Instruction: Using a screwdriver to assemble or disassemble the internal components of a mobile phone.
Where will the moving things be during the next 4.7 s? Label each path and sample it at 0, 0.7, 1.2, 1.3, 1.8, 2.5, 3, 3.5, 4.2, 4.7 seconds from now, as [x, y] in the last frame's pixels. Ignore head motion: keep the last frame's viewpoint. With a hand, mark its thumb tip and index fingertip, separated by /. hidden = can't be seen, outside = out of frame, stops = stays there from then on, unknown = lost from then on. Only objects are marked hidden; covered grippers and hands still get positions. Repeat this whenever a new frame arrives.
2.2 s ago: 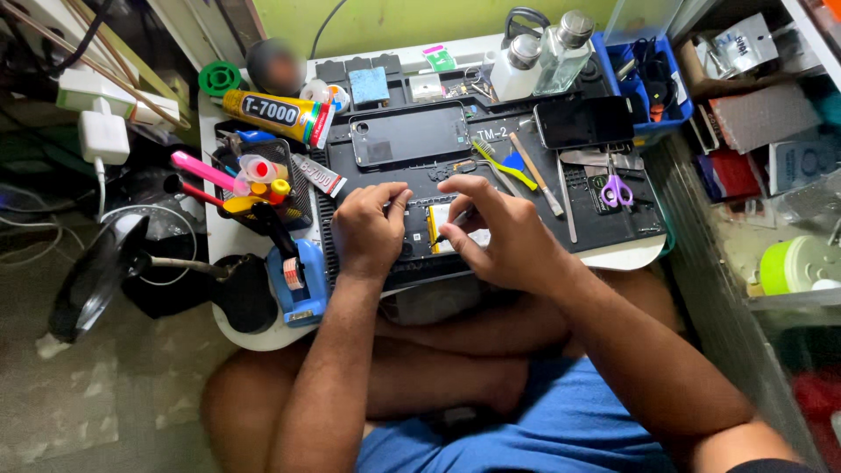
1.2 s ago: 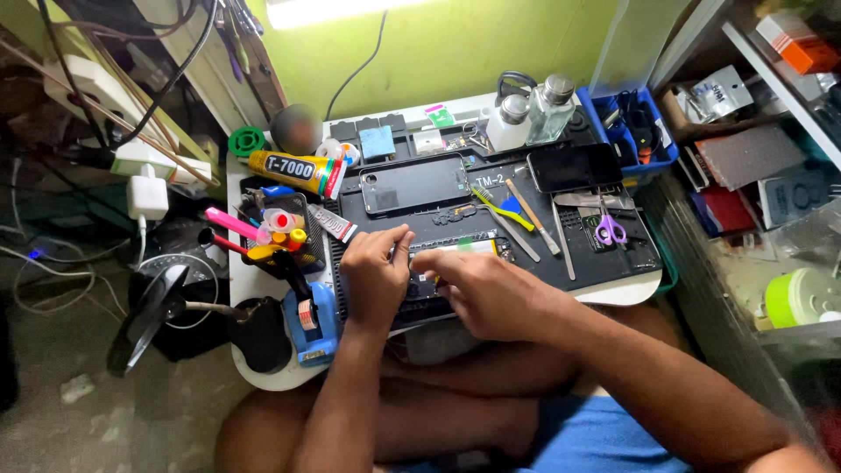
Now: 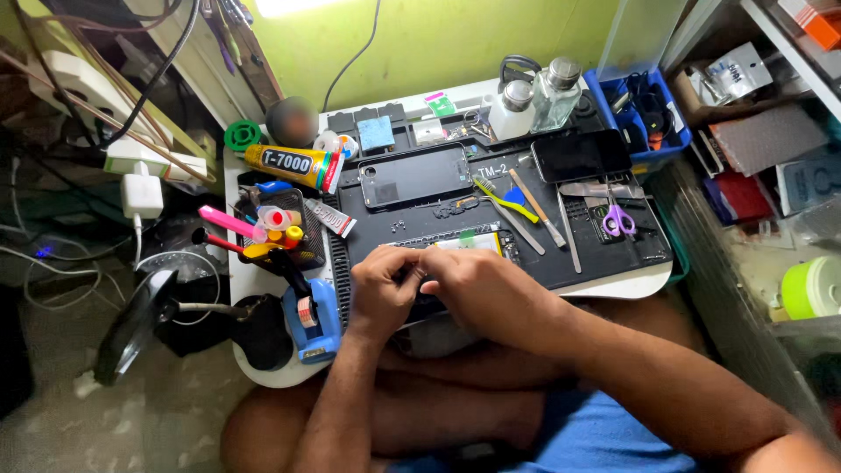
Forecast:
right hand: [419, 286]/[415, 272] [422, 290]/[414, 264] [421, 284]/[424, 266] [425, 291]/[410, 271] [415, 294]/[421, 280] [432, 286]/[431, 278] [425, 294]/[417, 273] [434, 294]/[433, 283] [459, 241]/[479, 206] [468, 238]/[492, 205]

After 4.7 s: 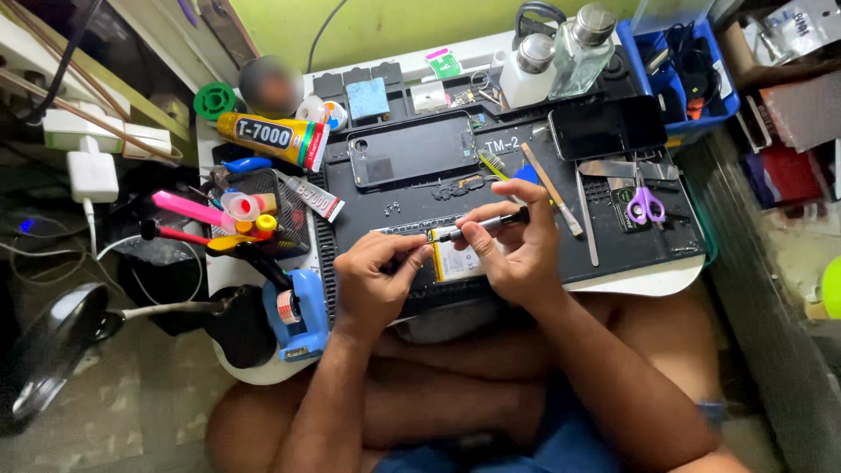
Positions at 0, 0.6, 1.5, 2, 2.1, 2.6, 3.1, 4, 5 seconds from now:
left hand: [429, 243]/[426, 239] [429, 243]/[426, 237] [426, 245]/[425, 238] [428, 248]/[424, 239] [428, 248]/[424, 241] [430, 247]/[426, 238] [429, 248]/[425, 236] [428, 250]/[424, 238] [414, 242]/[411, 220]

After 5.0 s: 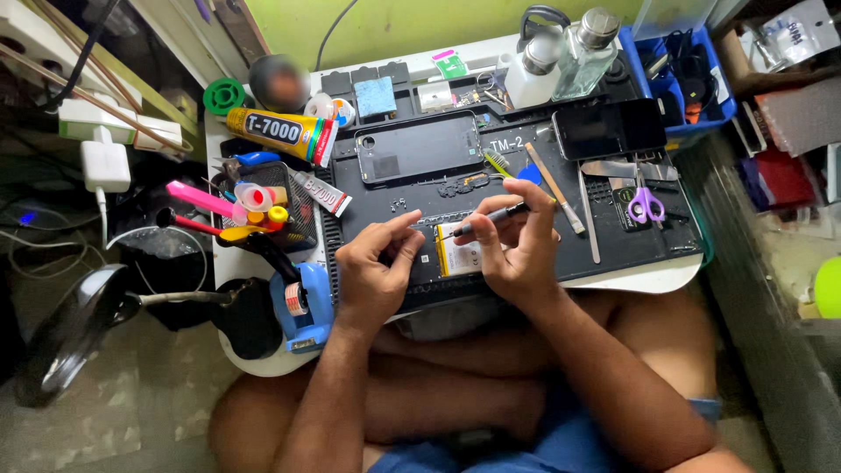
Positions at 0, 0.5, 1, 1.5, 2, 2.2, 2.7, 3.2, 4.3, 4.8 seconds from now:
black and silver precision screwdriver: [490, 218] [462, 220] [414, 203] [395, 212] [386, 209] [384, 207] [387, 210] [387, 209] [376, 205] hidden
left hand: [421, 234]/[419, 212] [373, 223]/[380, 204] [368, 225]/[372, 202] [371, 224]/[374, 202] [366, 222]/[372, 205] [368, 222]/[374, 203] [373, 222]/[378, 201] [378, 222]/[382, 200] [380, 224]/[363, 204] [389, 225]/[368, 210]
right hand: [479, 218]/[510, 185] [444, 220]/[473, 179] [395, 212]/[399, 167] [375, 214]/[367, 189] [374, 219]/[365, 196] [372, 220]/[363, 195] [373, 223]/[365, 194] [397, 217]/[361, 187] [384, 223]/[359, 196] [380, 209]/[381, 192]

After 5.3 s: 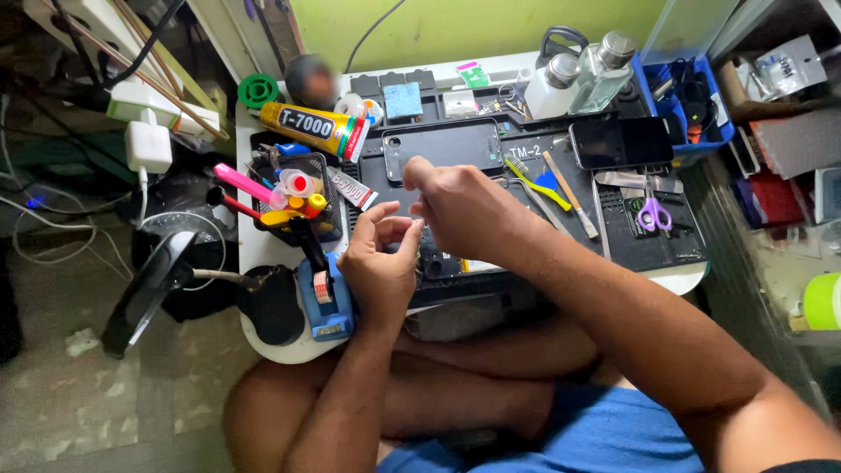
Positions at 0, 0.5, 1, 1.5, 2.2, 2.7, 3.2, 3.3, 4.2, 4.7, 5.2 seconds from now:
left hand: [419, 223]/[397, 205] [408, 216]/[401, 208] [413, 218]/[408, 212] [418, 224]/[409, 218] [402, 218]/[408, 212] [419, 220]/[408, 213] [422, 224]/[411, 215] [424, 223]/[411, 215] [421, 227]/[415, 217] [438, 228]/[427, 217] [443, 222]/[438, 212]
right hand: [419, 210]/[406, 191] [414, 213]/[397, 182] [421, 216]/[418, 200] [423, 213]/[415, 189] [423, 215]/[416, 203] [421, 215]/[418, 184] [419, 215]/[413, 197] [419, 214]/[418, 196] [417, 218]/[414, 200] [454, 197]/[460, 154] [478, 193]/[488, 163]

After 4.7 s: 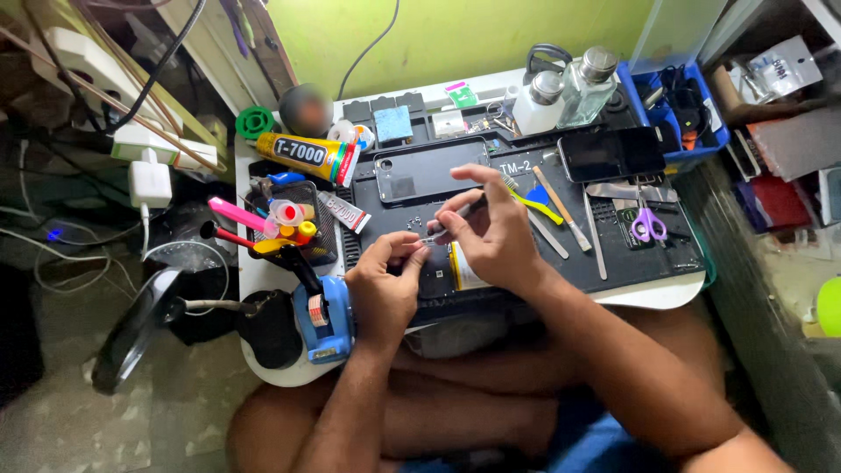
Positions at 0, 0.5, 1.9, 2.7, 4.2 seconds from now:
black and silver precision screwdriver: [461, 214] [477, 215] [482, 213] [481, 225] hidden
left hand: [428, 247]/[416, 237] [431, 241]/[426, 231] [434, 241]/[427, 235] [398, 236]/[400, 215] [389, 239]/[395, 216]
right hand: [439, 218]/[443, 176] [465, 211]/[473, 181] [467, 213]/[478, 184] [462, 230]/[489, 179] [418, 293]/[411, 282]

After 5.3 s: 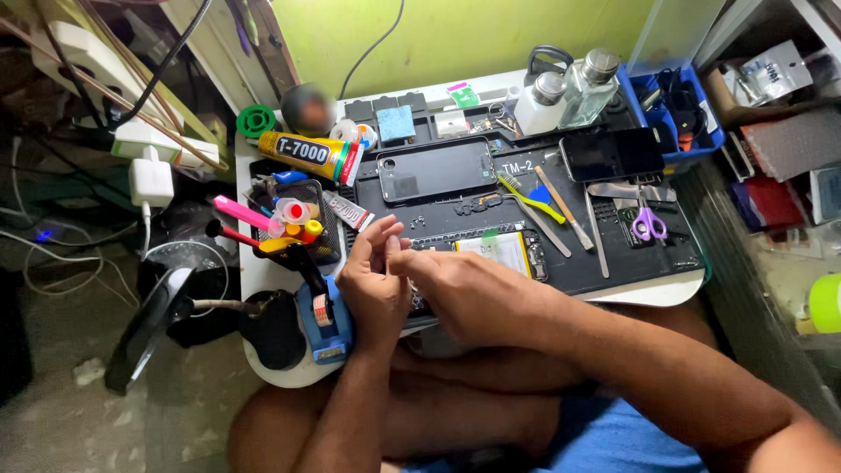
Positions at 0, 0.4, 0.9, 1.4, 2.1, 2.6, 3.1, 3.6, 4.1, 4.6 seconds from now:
right hand: [418, 290]/[395, 265] [418, 293]/[407, 274] [408, 294]/[406, 273] [419, 295]/[411, 285] [422, 300]/[408, 285] [425, 302]/[404, 285] [431, 298]/[411, 281] [437, 291]/[412, 273] [430, 301]/[408, 282] [441, 298]/[411, 280]

